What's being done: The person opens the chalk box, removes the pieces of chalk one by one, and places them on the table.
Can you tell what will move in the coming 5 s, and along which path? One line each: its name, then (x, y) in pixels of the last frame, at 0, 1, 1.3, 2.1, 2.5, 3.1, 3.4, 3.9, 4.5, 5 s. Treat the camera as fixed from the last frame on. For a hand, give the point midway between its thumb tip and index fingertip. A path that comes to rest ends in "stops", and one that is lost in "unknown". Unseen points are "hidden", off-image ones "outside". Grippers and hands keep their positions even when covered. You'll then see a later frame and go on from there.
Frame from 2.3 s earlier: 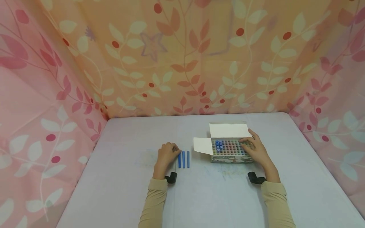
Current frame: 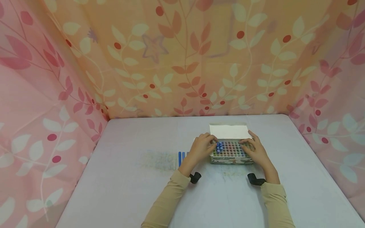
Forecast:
pale blue chalk stick: hidden hidden hidden (221, 141) (221, 141) (219, 138) (215, 139) (204, 141) (190, 141) (183, 145)
left hand: (217, 144) (221, 143) (221, 142) (222, 142) (222, 140) (220, 134) (216, 135) (205, 135) (189, 134) (182, 138)

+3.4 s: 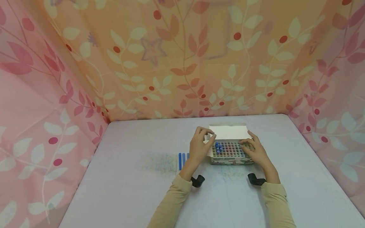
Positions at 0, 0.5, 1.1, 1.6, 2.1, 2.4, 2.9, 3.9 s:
pale blue chalk stick: (214, 140) (203, 141) (190, 142) (182, 146) (176, 153) (176, 159) stops
left hand: (215, 136) (204, 135) (188, 135) (181, 139) (175, 145) (175, 150) (175, 153) (175, 154)

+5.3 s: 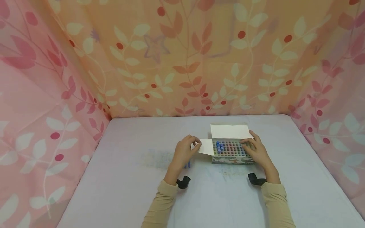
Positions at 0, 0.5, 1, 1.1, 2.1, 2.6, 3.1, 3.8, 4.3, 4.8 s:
dark blue chalk stick: hidden hidden hidden hidden hidden (221, 143) (222, 142) (214, 142) (202, 146) (189, 149)
left hand: (200, 145) (216, 145) (221, 146) (222, 146) (222, 145) (223, 142) (223, 136) (214, 135) (202, 138) (188, 141)

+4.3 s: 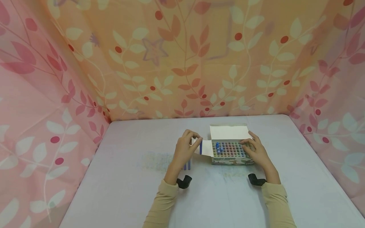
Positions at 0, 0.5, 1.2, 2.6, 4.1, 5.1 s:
dark blue chalk stick: (201, 147) (188, 150) (174, 158) (172, 162) stops
left hand: (201, 139) (187, 142) (173, 148) (170, 154) (213, 150) (222, 150)

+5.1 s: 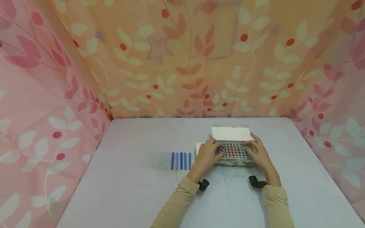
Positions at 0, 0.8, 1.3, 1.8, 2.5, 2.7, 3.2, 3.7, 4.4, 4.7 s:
medium blue chalk stick: hidden (223, 148) (223, 147) (221, 146) (205, 146) (199, 145) (185, 146) (175, 153) (168, 160) (169, 160)
left hand: (224, 151) (225, 149) (223, 144) (220, 141) (203, 140) (196, 139) (182, 140) (173, 147) (168, 152) (169, 151)

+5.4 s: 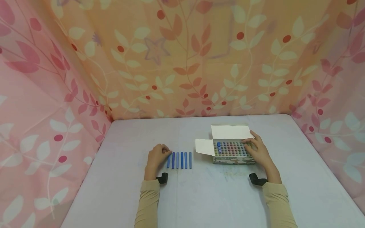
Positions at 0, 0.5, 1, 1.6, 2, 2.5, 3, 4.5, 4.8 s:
left hand: (169, 153) (169, 150) (175, 144) (193, 142) (205, 142) (217, 146) (221, 151) (222, 150) (222, 147)

